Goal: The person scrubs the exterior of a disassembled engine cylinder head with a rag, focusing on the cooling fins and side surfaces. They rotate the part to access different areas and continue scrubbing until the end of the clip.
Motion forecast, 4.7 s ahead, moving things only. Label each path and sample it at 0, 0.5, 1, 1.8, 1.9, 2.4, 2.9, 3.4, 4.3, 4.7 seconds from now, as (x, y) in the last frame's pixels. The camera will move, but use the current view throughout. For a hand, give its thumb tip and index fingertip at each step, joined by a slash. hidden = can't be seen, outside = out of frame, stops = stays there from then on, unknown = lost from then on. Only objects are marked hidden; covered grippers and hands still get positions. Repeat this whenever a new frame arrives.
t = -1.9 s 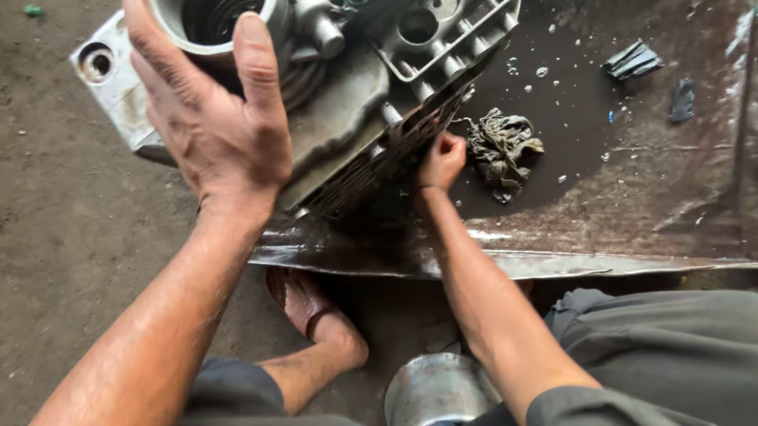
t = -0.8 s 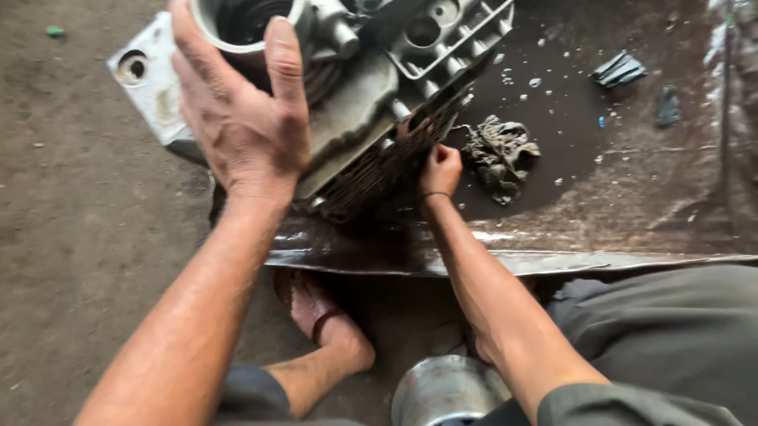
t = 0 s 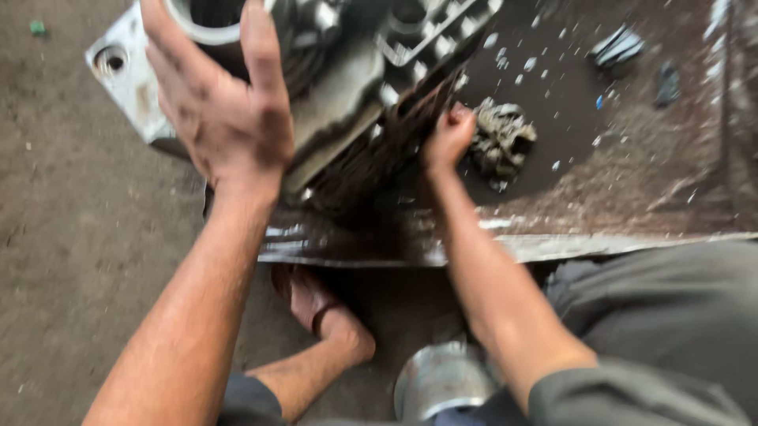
left hand: (252, 46)/(147, 0) (248, 44)/(152, 0) (253, 59)/(155, 17) (256, 64)/(158, 24) (256, 56)/(155, 14) (261, 46)/(166, 9) (261, 60)/(171, 22) (255, 64)/(166, 25) (244, 73)/(158, 16) (244, 72)/(163, 25)
right hand: (443, 104)/(449, 113) (441, 104)/(446, 114) (461, 90)/(465, 94) (453, 91)/(461, 97) (449, 93)/(457, 98) (427, 121)/(431, 130) (435, 120)/(439, 129) (442, 95)/(444, 98) (443, 92)/(442, 90) (437, 103)/(437, 100)

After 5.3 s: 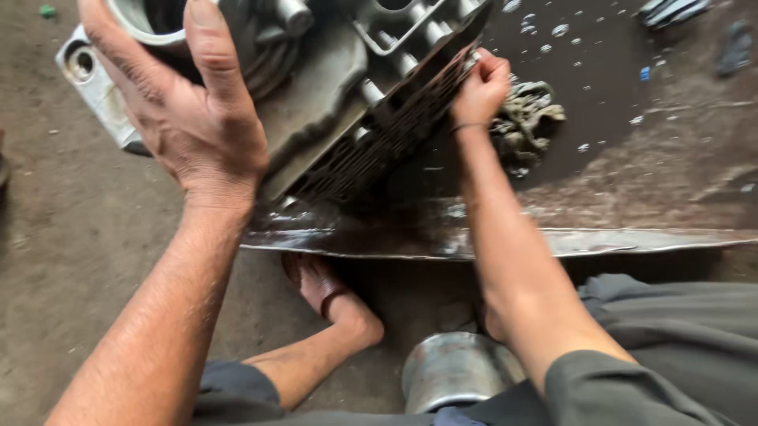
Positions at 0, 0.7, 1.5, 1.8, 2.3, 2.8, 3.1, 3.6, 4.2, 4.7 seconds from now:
metal engine housing: (314, 69) (309, 68) (301, 78) (299, 80) (299, 79) (322, 86) (319, 91) (318, 87) (323, 96) (305, 100)
crumpled grey rag: (528, 121) (528, 121) (528, 121) (536, 108) (529, 85) (519, 32) (486, 92) (493, 73) (495, 79) (521, 118)
black folded sandpaper piece: hidden hidden (450, 149) (447, 207) stops
left hand: (207, 60)/(104, 6) (207, 56)/(104, 16) (189, 41)/outside (185, 41)/outside (195, 18)/outside (231, 43)/(99, 2) (219, 45)/(84, 4) (225, 49)/(116, 13) (222, 55)/(87, 13) (191, 55)/(81, 19)
right hand: (474, 68)/(475, 74) (473, 66)/(478, 72) (458, 125)/(465, 126) (494, 131)/(516, 109) (511, 129)/(516, 87) (518, 35)/(514, 14) (474, 97)/(467, 100) (479, 76)/(521, 63) (473, 95)/(478, 85) (520, 118)/(525, 88)

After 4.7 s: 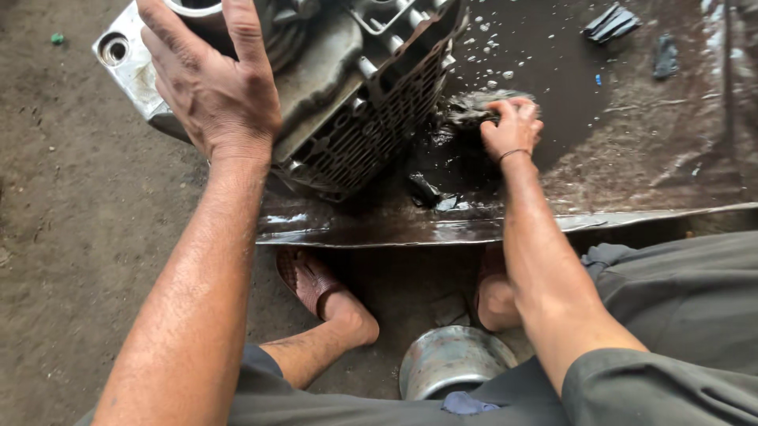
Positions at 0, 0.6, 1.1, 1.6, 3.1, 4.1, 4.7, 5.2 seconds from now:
metal engine housing: (314, 71) (327, 67) (321, 69) (320, 79) (321, 81) (332, 72) (324, 76) (337, 85)
crumpled grey rag: (483, 109) (467, 59) (426, 126) (469, 67) (464, 61) (462, 80) (466, 125) (463, 103)
left hand: (235, 17)/outside (250, 26)/outside (233, 12)/outside (246, 39)/(153, 5) (244, 34)/outside (250, 25)/outside (252, 27)/outside (261, 39)/(157, 2)
right hand: (483, 125)/(486, 102) (457, 94)/(462, 62) (425, 142)/(421, 125) (464, 81)/(459, 78) (457, 90)/(458, 70) (447, 123)/(446, 92) (465, 139)/(465, 120) (440, 147)/(447, 112)

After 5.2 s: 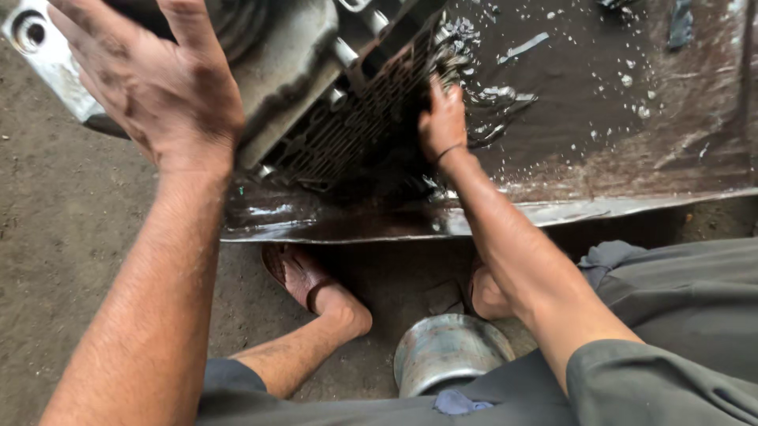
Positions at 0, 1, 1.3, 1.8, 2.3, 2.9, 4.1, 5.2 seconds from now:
metal engine housing: (290, 62) (273, 66) (270, 63) (278, 55) (285, 52) (277, 46) (277, 41) (278, 36)
crumpled grey rag: (448, 65) (418, 104) (470, 82) (435, 70) (447, 41) (506, 82) (485, 87) (490, 70)
left hand: (181, 14)/outside outside (158, 3)/outside (163, 12)/outside (170, 2)/outside outside outside outside
right hand: (427, 117)/(433, 76) (434, 129)/(418, 107) (456, 116)/(462, 86) (423, 120)/(424, 79) (445, 83)/(443, 44) (475, 107)/(481, 82) (465, 114)/(470, 98) (481, 94)/(471, 70)

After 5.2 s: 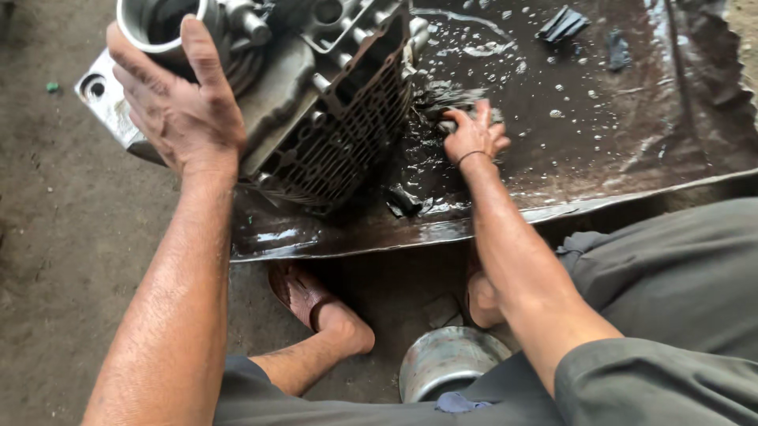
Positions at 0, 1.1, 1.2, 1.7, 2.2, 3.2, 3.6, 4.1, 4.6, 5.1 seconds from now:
metal engine housing: (282, 83) (280, 32) (278, 33) (270, 4) outside (274, 20) (305, 58) (263, 59) (304, 26) (324, 33)
crumpled grey rag: (464, 116) (507, 111) stops
black folded sandpaper piece: (403, 201) outside outside outside outside outside outside outside outside outside
left hand: (190, 36)/(108, 26) (172, 65)/(83, 62) (166, 69)/(103, 75) (160, 17)/(144, 11) outside (166, 16)/(157, 10) (156, 2)/(169, 24) (183, 72)/(157, 57) (199, 54)/(173, 35) (194, 25)/(189, 12)
right hand: (455, 133)/(445, 115) outside outside outside outside outside outside outside outside (500, 26)/(511, 20)

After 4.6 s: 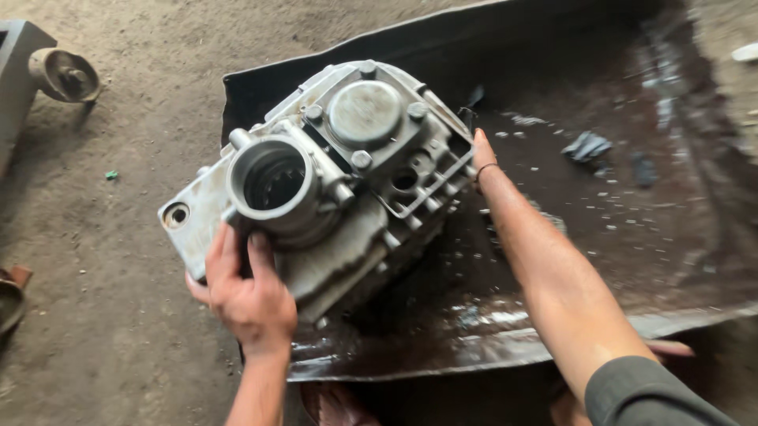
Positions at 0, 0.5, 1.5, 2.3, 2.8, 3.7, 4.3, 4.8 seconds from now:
metal engine housing: (338, 189) (353, 195) (330, 226) (338, 240) (324, 235) (328, 253) stops
black folded sandpaper piece: (468, 121) (497, 166) hidden hidden hidden (479, 277) (481, 279) (468, 252)
left hand: (261, 236)/(242, 218) (261, 211)/(256, 196) (229, 195)/(176, 175) (287, 225)/(197, 204) (282, 226)/(186, 207) (286, 224)/(192, 203) (289, 223)/(194, 200) (290, 221)/(200, 203)
right hand: (470, 126)/(464, 133) (495, 179)/(502, 175) (482, 266)/(471, 244) (470, 287)/(459, 248) (462, 285)/(448, 272) (473, 288)/(476, 280) (467, 286)/(473, 273) (454, 255)/(465, 264)

